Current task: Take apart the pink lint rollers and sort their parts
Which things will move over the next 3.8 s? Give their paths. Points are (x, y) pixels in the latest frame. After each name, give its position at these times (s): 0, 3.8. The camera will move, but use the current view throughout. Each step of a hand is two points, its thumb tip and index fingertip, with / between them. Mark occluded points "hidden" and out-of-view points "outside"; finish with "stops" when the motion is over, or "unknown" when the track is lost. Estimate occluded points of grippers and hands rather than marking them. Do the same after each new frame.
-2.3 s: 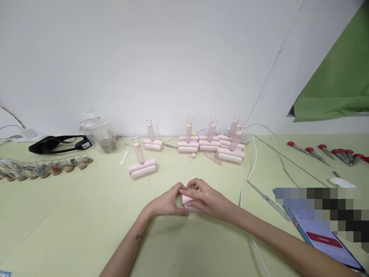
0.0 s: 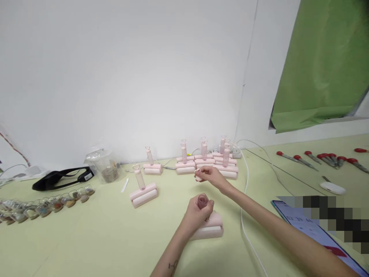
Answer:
pink lint roller head: (207, 227) (214, 237)
translucent pink handle tube: (202, 204) (198, 236)
left hand: (216, 199)/(205, 207) (201, 244)/(200, 228)
right hand: (195, 171)/(195, 176) (206, 247)/(192, 217)

